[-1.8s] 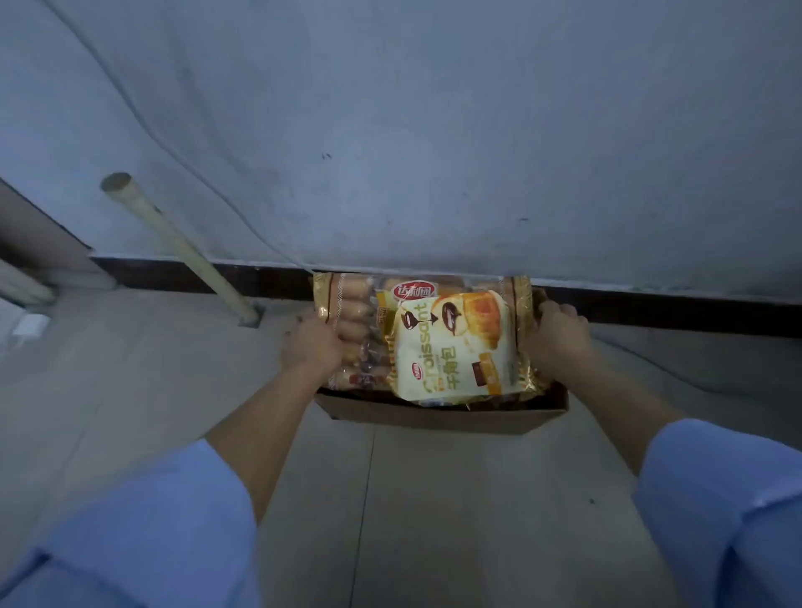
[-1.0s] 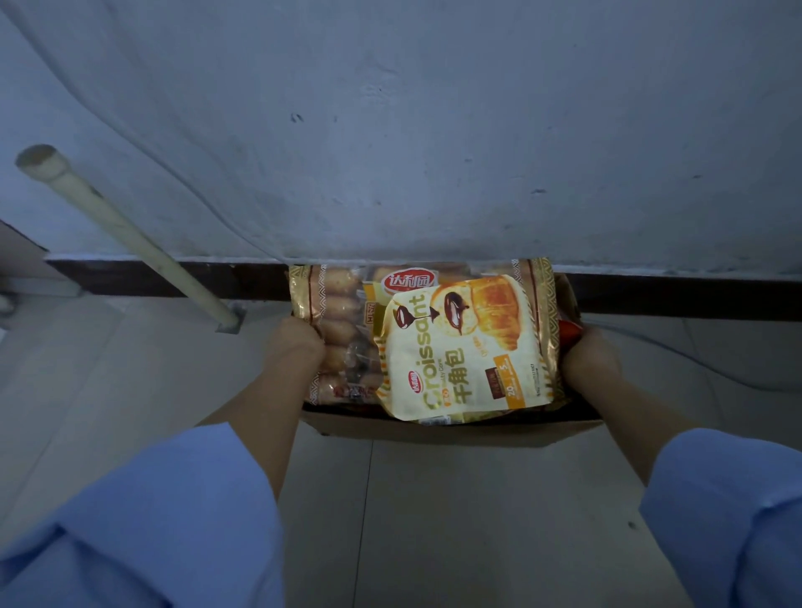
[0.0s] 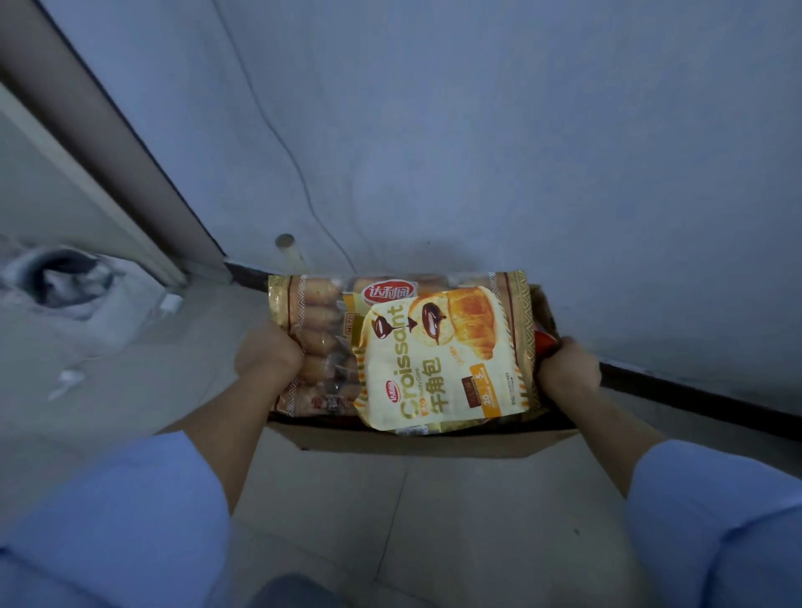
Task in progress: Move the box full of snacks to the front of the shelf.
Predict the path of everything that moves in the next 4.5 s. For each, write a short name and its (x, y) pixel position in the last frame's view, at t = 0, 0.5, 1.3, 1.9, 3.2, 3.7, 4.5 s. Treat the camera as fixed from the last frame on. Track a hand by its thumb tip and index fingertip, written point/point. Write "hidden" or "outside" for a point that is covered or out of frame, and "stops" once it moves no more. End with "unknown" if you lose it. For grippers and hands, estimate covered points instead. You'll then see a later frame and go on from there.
brown cardboard box: (420, 380) outside hidden hidden hidden hidden hidden
cream and gold croissant pack: (439, 357) outside hidden hidden hidden hidden hidden
large gold bag of mini bread rolls: (388, 332) outside hidden hidden hidden hidden hidden
left hand: (282, 340)/(278, 341) outside unknown
right hand: (551, 354)/(552, 352) (415, 81)/(419, 115) unknown

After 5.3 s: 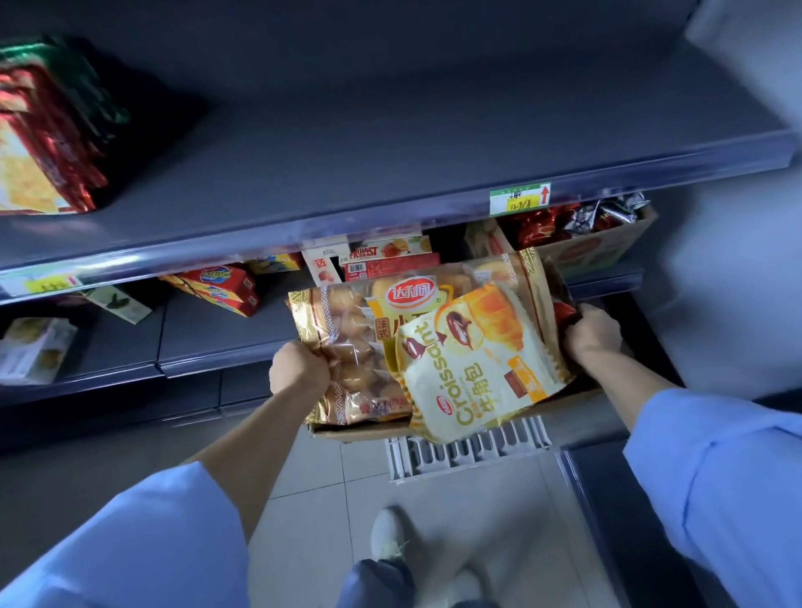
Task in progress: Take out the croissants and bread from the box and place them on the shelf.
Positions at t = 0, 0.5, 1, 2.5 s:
cream and gold croissant pack: (477, 361) (483, 386) (490, 394) outside
large gold bag of mini bread rolls: (416, 328) (419, 339) (439, 327) (439, 327)
left hand: (307, 363)/(310, 365) (328, 371)/(325, 373) (414, 383)/(402, 380) outside
right hand: (579, 322)/(573, 319) (570, 324)/(576, 335) (548, 323)/(553, 332) (728, 11)/outside

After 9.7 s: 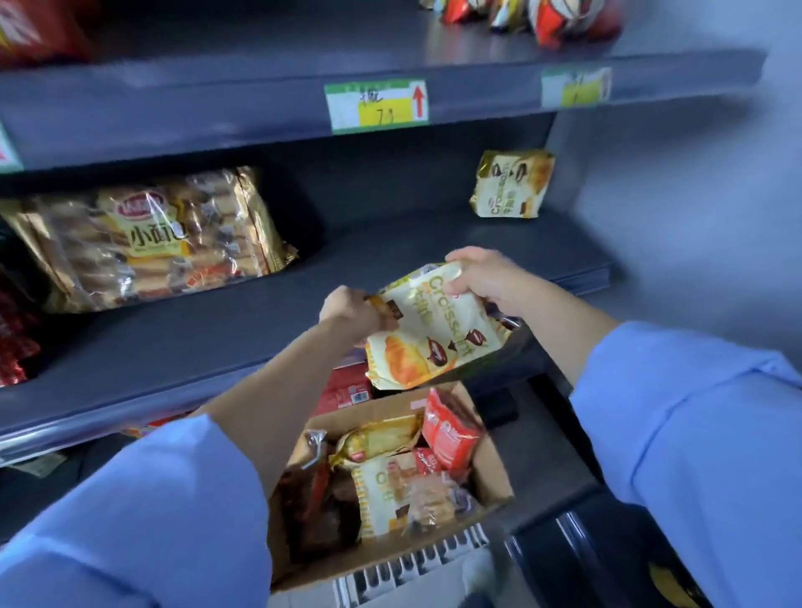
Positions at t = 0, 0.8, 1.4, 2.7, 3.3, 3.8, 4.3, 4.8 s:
cream and gold croissant pack: (430, 326) (512, 224) (512, 210) (524, 196) stops
red bean bun packet: (450, 431) (450, 431) (450, 431) (440, 430) (450, 399) (470, 406) (480, 396) (483, 386)
red bean bun packet: (427, 463) (427, 463) (427, 463) (427, 463) (427, 463) (427, 463) (456, 462) (451, 455)
left hand: (398, 322)/(385, 315) (510, 196)/(500, 193) (491, 191)/(482, 176) (386, 459)/(385, 454) (413, 449)/(406, 453) (440, 449)/(424, 435) (449, 446)/(442, 445) (428, 430)/(430, 438)
right hand: (442, 291)/(441, 258) (564, 192)/(560, 200) (545, 209)/(544, 208) (448, 420)/(442, 400) (470, 367)/(482, 379) (495, 382)/(504, 392) (506, 374)/(511, 387) (508, 359)/(511, 375)

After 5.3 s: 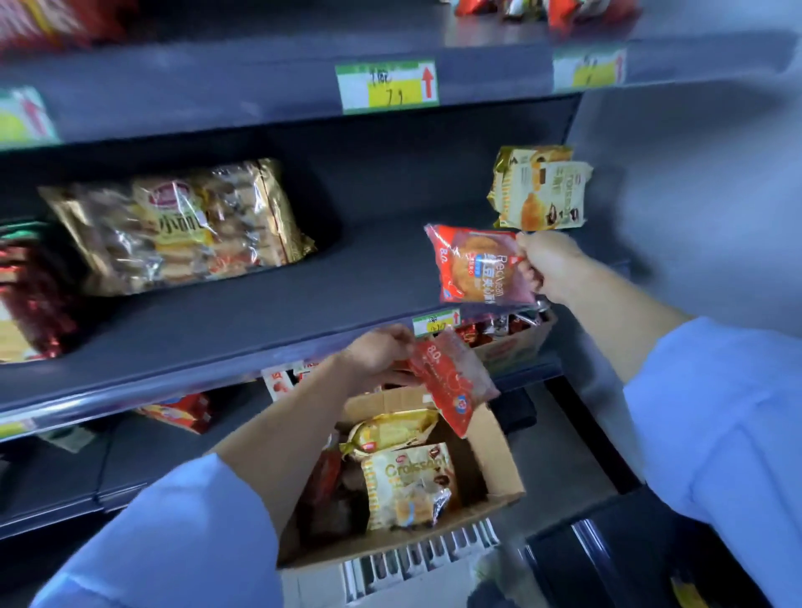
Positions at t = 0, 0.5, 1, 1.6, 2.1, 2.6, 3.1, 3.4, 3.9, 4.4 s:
red bean bun packet: (482, 266) (428, 200) (356, 195) (345, 183) (345, 183) (345, 183) (345, 183) (345, 183) (337, 182) (333, 183)
red bean bun packet: (451, 377) (379, 256) (329, 254) (329, 248) (346, 232) (354, 225) (353, 242) (350, 245) (341, 238) (344, 227)
left hand: (412, 357)/(417, 349) (338, 270)/(338, 261) (283, 280)/(284, 269) (287, 271)/(286, 265) (312, 253)/(309, 247) (330, 265)/(324, 255) (353, 249)/(343, 240) (345, 251)/(332, 240) (339, 245)/(324, 237) (332, 229)/(324, 223)
right hand: (518, 243)/(515, 254) (448, 184)/(446, 195) (370, 177)/(372, 189) (373, 189)/(370, 195) (355, 211)/(365, 228) (365, 214)/(362, 204) (358, 211)/(360, 211) (353, 216)/(360, 219) (346, 211)/(356, 192) (348, 187)/(350, 186)

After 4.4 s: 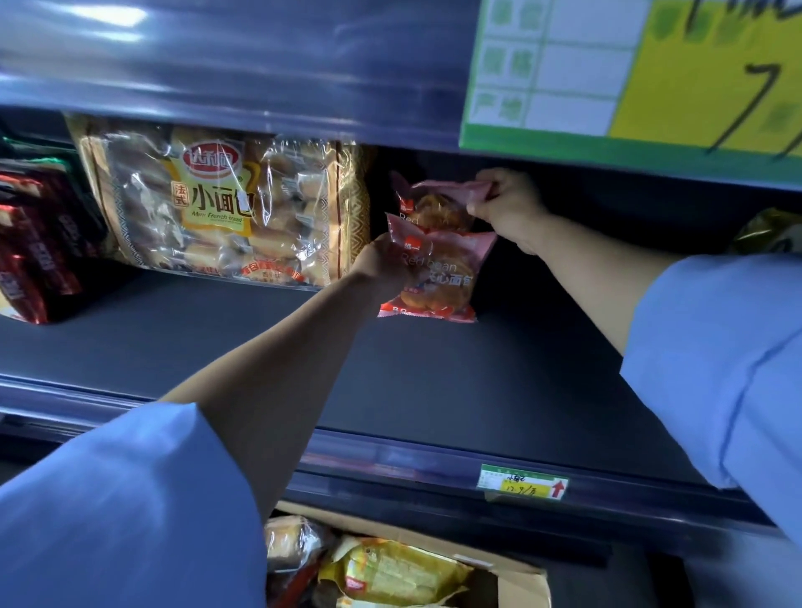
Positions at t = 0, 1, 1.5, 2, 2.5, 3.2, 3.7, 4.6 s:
small bread in clear wrapper: outside outside outside outside outside (478, 585) (608, 373) (570, 336)
small bread in clear wrapper: (291, 543) (291, 543) (287, 542) (283, 542) (296, 529) (353, 534) (465, 415) (485, 345)
left hand: (417, 267)/(412, 249) (396, 411)/(406, 424) outside (272, 607)/(274, 586) (263, 585)/(281, 513) outside/(341, 590) (478, 465)/(481, 463) (532, 373)/(492, 341)
right hand: (466, 207)/(470, 202) (480, 351)/(472, 365) outside outside outside (573, 557)/(546, 551) (677, 402)/(673, 390) (536, 346)/(582, 280)

